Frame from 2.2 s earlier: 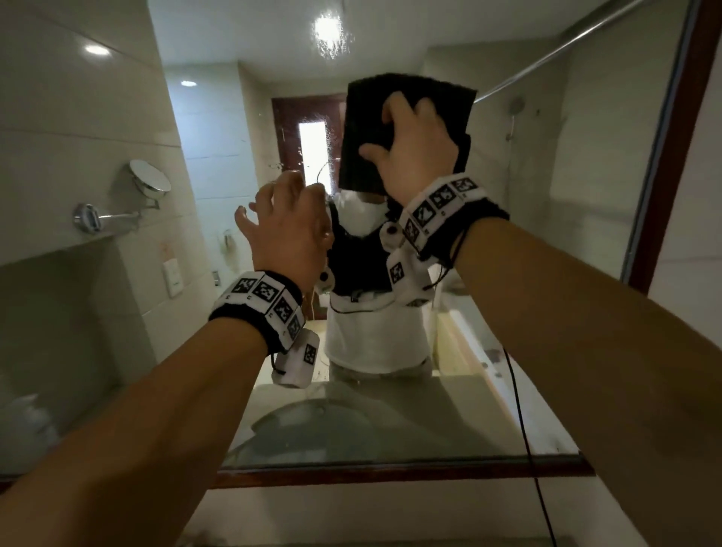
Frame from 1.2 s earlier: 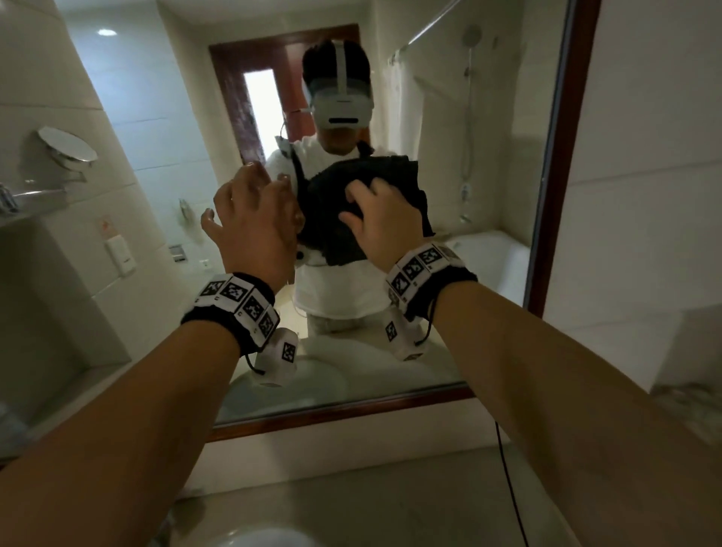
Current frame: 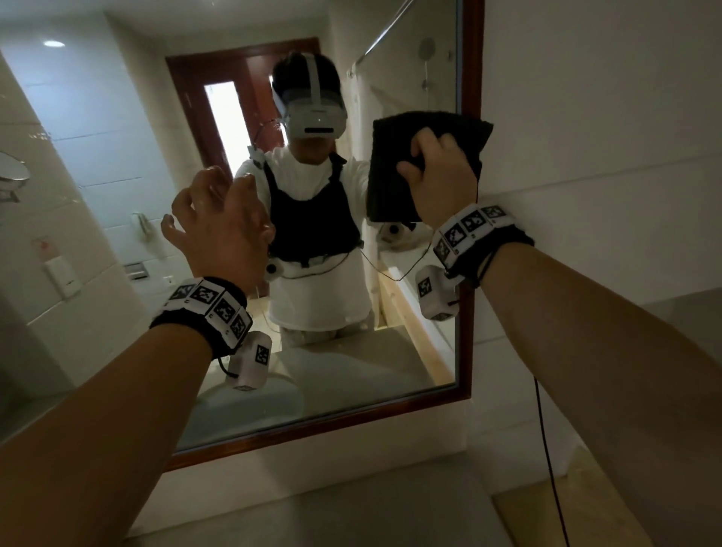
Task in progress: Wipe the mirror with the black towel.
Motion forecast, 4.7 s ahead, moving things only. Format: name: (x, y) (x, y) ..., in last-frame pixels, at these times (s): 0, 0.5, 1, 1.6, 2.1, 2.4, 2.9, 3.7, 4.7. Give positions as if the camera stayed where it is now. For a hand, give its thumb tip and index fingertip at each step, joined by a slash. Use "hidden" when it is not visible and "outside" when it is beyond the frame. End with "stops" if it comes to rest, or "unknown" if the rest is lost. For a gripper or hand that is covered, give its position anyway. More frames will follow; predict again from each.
black towel: (429, 167) (415, 255) (369, 310) (382, 311) (337, 345) (330, 353) (369, 327) (361, 281) (334, 274)
left hand: (268, 234)/(250, 184) (253, 251)/(249, 208) (236, 317)/(208, 274) (236, 318)/(208, 273) (234, 321)/(207, 273) (236, 316)/(207, 273) (230, 320)/(207, 272) (215, 317)/(206, 272) (210, 320)/(195, 270)
right hand: (403, 165)/(415, 159) (396, 257)/(406, 251) (347, 313)/(357, 311) (363, 315)/(373, 315) (320, 357)/(326, 357) (316, 362)/(322, 365) (348, 334)/(359, 333) (343, 281)/(355, 280) (308, 279)/(323, 279)

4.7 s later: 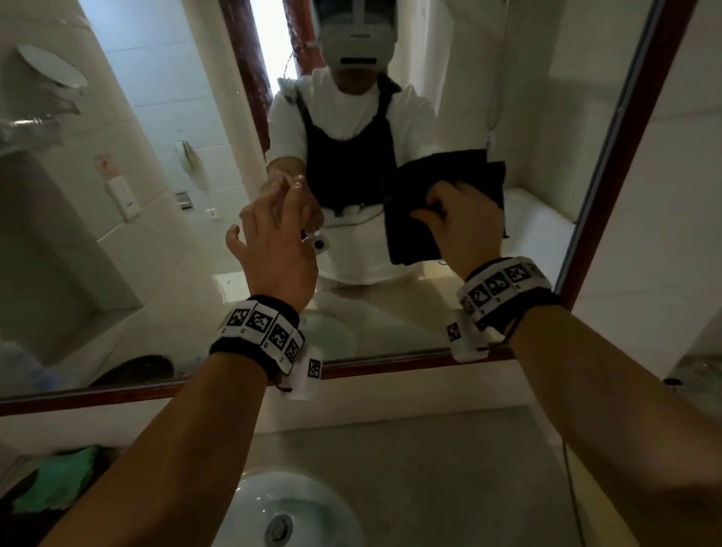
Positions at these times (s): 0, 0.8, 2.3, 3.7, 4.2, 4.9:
black towel: (444, 205) (527, 237) (354, 335) (456, 269) (525, 210) (470, 134)
left hand: (303, 245)/(294, 186) (328, 252)/(309, 197) (298, 322)/(280, 268) (337, 302)/(311, 262) (348, 259)/(316, 212) (270, 232)/(242, 186)
right hand: (414, 209)/(429, 210) (507, 235)/(523, 236) (343, 338)/(350, 345) (436, 271)/(444, 277) (512, 203)/(519, 206) (432, 148)/(447, 94)

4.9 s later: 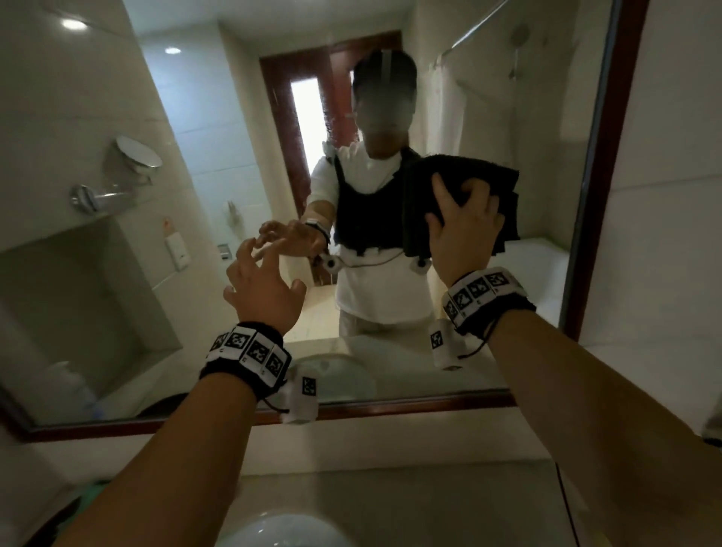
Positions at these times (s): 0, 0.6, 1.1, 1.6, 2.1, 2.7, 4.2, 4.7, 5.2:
black towel: (459, 205) (303, 151) (254, 172) (329, 146) (262, 110) (84, 151) (0, 137) (53, 185) (5, 282)
left hand: (299, 282)/(279, 247) (179, 244)/(151, 196) (177, 254)/(153, 200) (179, 243)/(149, 199) (85, 219)/(59, 180) (50, 228)/(1, 186) (10, 231)/outside outside outside
right hand: (430, 217)/(438, 177) (275, 174)/(270, 126) (234, 196)/(222, 147) (306, 163)/(304, 119) (238, 120)/(240, 70) (73, 177)/(53, 133) outside (39, 205)/(28, 198) outside

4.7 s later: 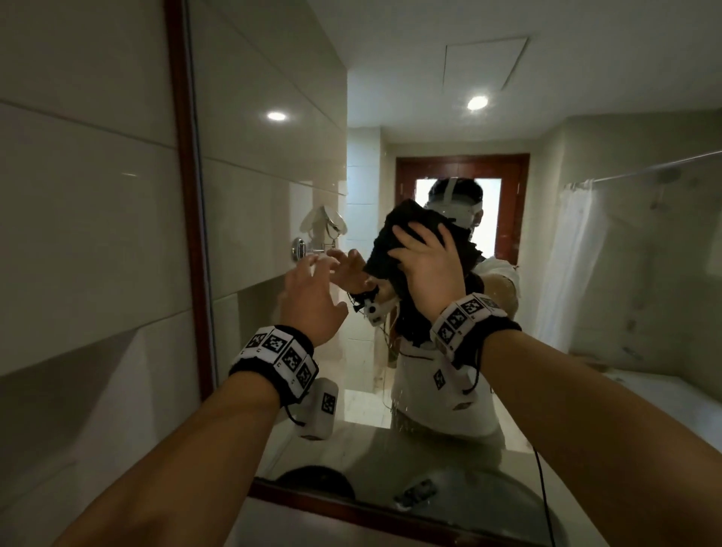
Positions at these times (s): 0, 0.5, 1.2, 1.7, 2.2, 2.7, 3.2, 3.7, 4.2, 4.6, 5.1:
black towel: (420, 250) (422, 340) (465, 391) (496, 382) (500, 386) (542, 349) (596, 286) (588, 267) (545, 244) (454, 222) (337, 193)
left hand: (343, 303)/(336, 265) (396, 341)/(407, 289) (468, 347)/(456, 357) (482, 310)/(486, 326) (479, 317)/(483, 328) (520, 279)/(535, 285) (570, 237)/(582, 239) (534, 245)/(537, 246) (394, 271)/(388, 255) (313, 276)/(293, 245) (273, 270)/(258, 235)
right hand: (400, 265)/(389, 256) (409, 304)/(397, 306) (452, 375)/(449, 359) (497, 371)/(485, 355) (541, 375)/(524, 352) (578, 317)/(580, 307) (647, 234)/(629, 229) (575, 286)/(576, 246) (507, 275)/(513, 229) (418, 247)/(422, 206) (313, 225)/(309, 182)

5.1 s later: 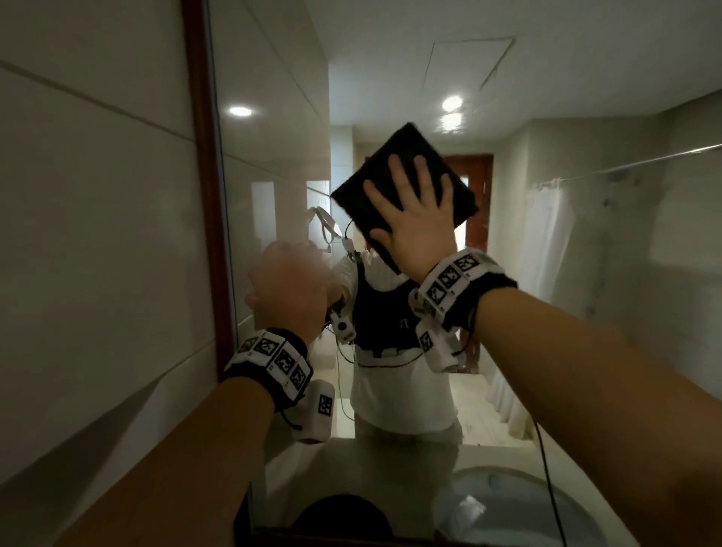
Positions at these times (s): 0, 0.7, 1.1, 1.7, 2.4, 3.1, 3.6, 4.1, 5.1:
black towel: (405, 195) (372, 176) (332, 186) (287, 196) (350, 188) (329, 291) (301, 341) (339, 253) (410, 309)
left hand: (324, 288)/(305, 247) (278, 301)/(259, 267) (268, 305)/(261, 279) (234, 296)/(232, 283) (242, 319)/(247, 281) (260, 312)/(257, 291) (239, 337)/(247, 298) (245, 347)/(253, 311) (311, 354)/(318, 320)
right hand: (374, 232)/(371, 182) (338, 202)/(338, 158) (304, 221)/(291, 179) (265, 237)/(246, 197) (318, 224)/(312, 180) (323, 326)/(301, 289) (289, 376)/(265, 352) (321, 292)/(306, 249) (386, 340)/(377, 298)

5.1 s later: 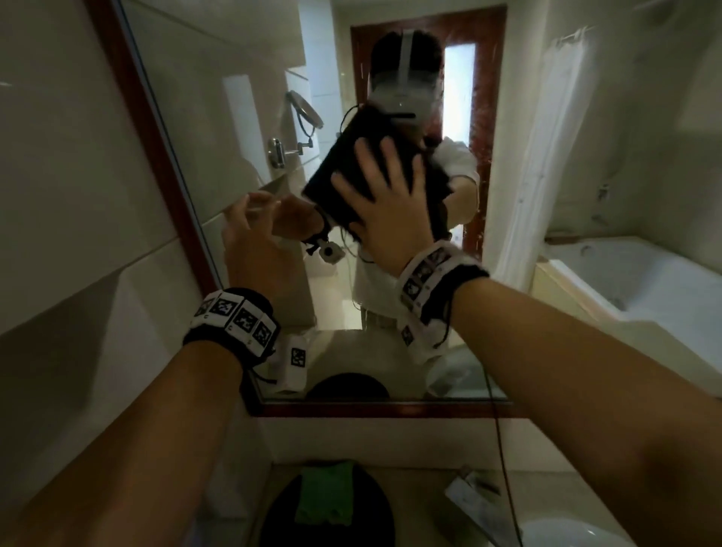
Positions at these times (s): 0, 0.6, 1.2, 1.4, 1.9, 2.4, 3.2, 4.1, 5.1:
black towel: (378, 183) (505, 133) (482, 152) (480, 64) (436, 162) (555, 103) (594, 158) (477, 258) outside
left hand: (275, 241)/(279, 205) (340, 257)/(342, 202) (341, 242)/(340, 199) (335, 229)/(335, 187) (336, 226)/(338, 179) (387, 224)/(390, 175) (401, 235)/(404, 181) (392, 242)/(387, 181) (514, 242)/(511, 181)
right hand: (354, 220)/(339, 173) (464, 181)/(470, 121) (454, 194)/(442, 141) (434, 124)/(437, 53) (416, 200)/(395, 163) (516, 147)/(521, 88) (554, 183)/(581, 125) (463, 273)/(450, 243) (695, 243)/outside

